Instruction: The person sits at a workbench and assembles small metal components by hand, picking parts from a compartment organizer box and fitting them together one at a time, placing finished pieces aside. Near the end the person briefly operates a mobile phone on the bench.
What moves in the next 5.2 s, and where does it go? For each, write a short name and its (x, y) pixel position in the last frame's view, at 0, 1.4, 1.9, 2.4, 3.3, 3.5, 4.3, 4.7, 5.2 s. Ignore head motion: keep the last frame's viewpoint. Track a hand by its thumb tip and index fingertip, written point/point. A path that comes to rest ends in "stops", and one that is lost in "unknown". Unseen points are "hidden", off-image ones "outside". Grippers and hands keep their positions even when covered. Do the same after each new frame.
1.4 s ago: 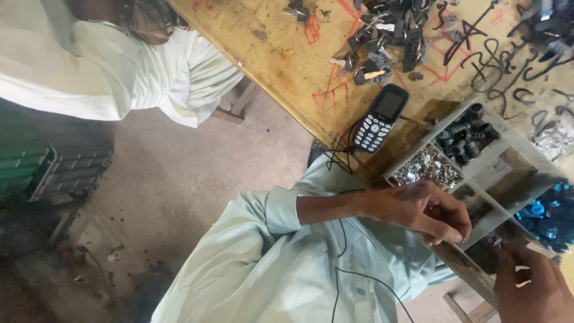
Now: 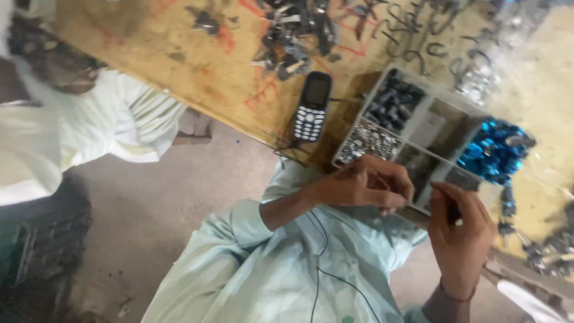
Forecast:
grey lock cylinder: hidden (416, 239) (415, 219) (408, 218) (406, 214) (409, 213) (416, 197) (410, 184) (402, 168)
left hand: (399, 205)/(404, 202) (405, 237)/(400, 232) (409, 220)/(406, 215) (398, 215)/(394, 211) (403, 216)/(392, 214) (407, 212)/(397, 208) (411, 199)/(415, 189) (399, 200)/(408, 190) (395, 175)/(401, 169)
right hand: (438, 194)/(437, 189) (427, 238)/(424, 226) (427, 234)/(422, 215) (410, 223)/(420, 209) (408, 224)/(418, 211) (412, 223)/(421, 209) (416, 210)/(424, 197) (484, 149)/(493, 149) (479, 166)/(493, 165)

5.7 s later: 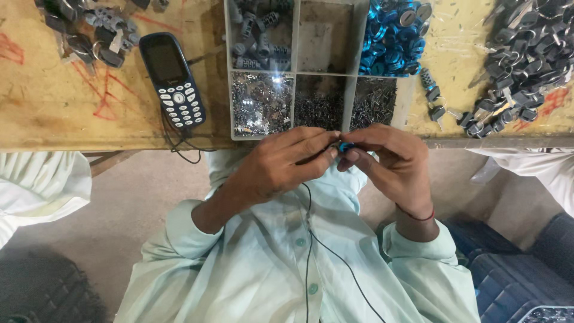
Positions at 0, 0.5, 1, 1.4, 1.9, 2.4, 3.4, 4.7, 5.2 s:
black keys on ring with attached lock cylinder: (434, 98) (434, 98) (427, 102) (464, 111) (370, 146) (329, 167) hidden hidden hidden
grey lock cylinder: (335, 146) (331, 161) (327, 175) (334, 165) (332, 169) (333, 206) hidden hidden hidden
blue metal lock cap: (345, 147) (340, 160) (334, 175) (342, 165) (342, 168) (331, 196) hidden hidden hidden
left hand: (325, 162)/(329, 154) (333, 185)/(342, 169) (332, 180)/(336, 165) (339, 173)/(342, 154) (325, 178)/(329, 154) (316, 202)/(319, 186) (250, 128)/(241, 125) (314, 156)/(319, 140) (295, 153)/(296, 144)
right hand: (353, 156)/(350, 141) (338, 175)/(341, 160) (428, 116)/(441, 116) (480, 109)/(484, 103) (363, 162)/(396, 160) (315, 218)/(315, 157) (324, 119)/(328, 114) (333, 149)/(322, 152) (316, 152)/(325, 129)

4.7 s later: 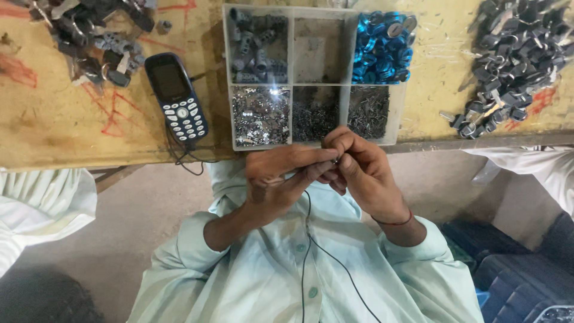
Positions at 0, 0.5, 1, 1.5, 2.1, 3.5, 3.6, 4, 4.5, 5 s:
grey lock cylinder: hidden hidden hidden hidden hidden hidden hidden hidden (291, 148) (319, 163)
left hand: (328, 165)/(332, 151) (309, 162)/(309, 155) (290, 156)/(292, 149) (305, 159)/(304, 153) (325, 169)/(331, 165) (313, 187)/(316, 179) (309, 189)/(312, 180) (287, 176)/(292, 174) (272, 160)/(275, 157) (314, 170)/(307, 169)
right hand: (344, 157)/(333, 161) (328, 161)/(336, 140) (372, 128)/(374, 119) (366, 147)/(373, 141) (337, 176)/(341, 172) (320, 192)/(326, 180) (314, 196)/(322, 182) (263, 84)/(266, 75) (289, 159)/(285, 136) (335, 164)/(320, 155)

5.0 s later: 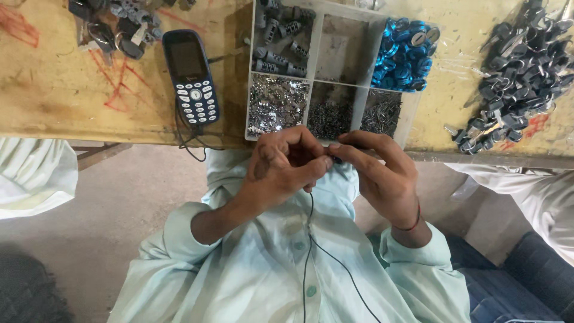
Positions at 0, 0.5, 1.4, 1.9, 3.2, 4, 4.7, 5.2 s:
black keys on ring: (460, 136) (460, 136) (460, 136) (460, 136) (460, 136) (368, 167) (440, 115) (440, 115)
grey lock cylinder: (335, 157) (334, 160) (340, 160) hidden hidden (332, 167) (439, 92) (439, 92)
blue metal lock cap: hidden hidden (373, 143) hidden hidden (338, 168) (440, 101) (440, 101)
left hand: (329, 163)/(321, 162) (338, 164)/(329, 158) (331, 168)/(341, 159) (338, 184)/(334, 181) (348, 193)/(365, 168) (342, 171)/(357, 153) (301, 131)/(306, 120) (346, 154)/(353, 140)
right hand: (349, 160)/(339, 147) (362, 162)/(354, 149) (387, 136)/(389, 125) (365, 173)/(351, 164) (342, 179)/(347, 158) (381, 171)/(380, 158) (461, 128)/(496, 111) (429, 166)/(453, 120)

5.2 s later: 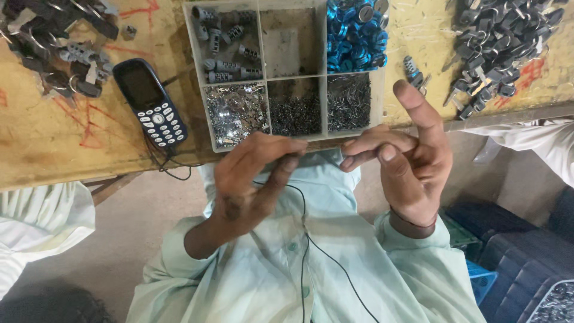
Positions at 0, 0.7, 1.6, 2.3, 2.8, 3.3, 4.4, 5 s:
left hand: (299, 153)/(299, 138) (308, 179)/(323, 162) (232, 132)/(224, 127) (300, 152)/(305, 137) (302, 169)/(310, 156) (290, 164)/(292, 155) (313, 158)/(313, 147) (292, 160)/(291, 148)
right hand: (388, 149)/(407, 95) (358, 180)/(378, 128) (302, 117)/(300, 110) (321, 144)/(317, 143) (320, 162)/(316, 157) (321, 150)/(319, 136) (333, 158)/(332, 151) (313, 157)/(318, 149)

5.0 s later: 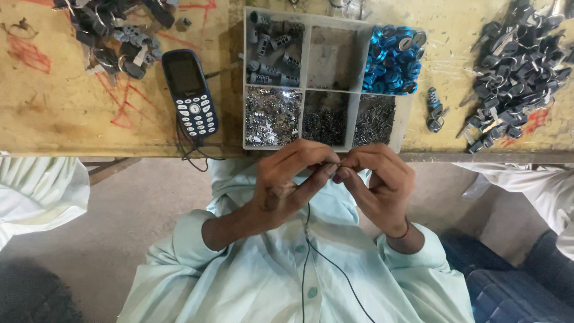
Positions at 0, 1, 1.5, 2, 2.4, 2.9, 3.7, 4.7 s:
black keys on ring: (436, 118) (436, 118) (436, 118) (436, 118) (436, 118) (436, 118) (434, 119) (371, 171)
grey lock cylinder: (433, 95) (433, 95) (433, 95) (433, 95) (433, 95) (433, 95) (433, 95) (338, 140)
grey lock cylinder: hidden (300, 138) (325, 164) (350, 166) (347, 166) (344, 167) (347, 165) (345, 177)
blue metal lock cap: (435, 104) (435, 104) (435, 104) (435, 104) (435, 104) (435, 104) (435, 104) (349, 149)
blue metal lock cap: hidden hidden hidden hidden (400, 74) (350, 165) (354, 166) (353, 176)
left hand: (331, 169)/(333, 158) (282, 147)/(284, 145) (321, 171)/(313, 169) (347, 173)/(349, 158) (335, 175)/(339, 165) (334, 179)/(335, 174) (352, 170)/(356, 153) (347, 185)/(351, 166)
right hand: (342, 169)/(348, 163) (300, 147)/(292, 117) (344, 170)/(328, 157) (346, 169)/(351, 143) (402, 83)/(410, 79) (360, 164)/(365, 163) (442, 143)/(456, 122) (376, 179)/(411, 168)

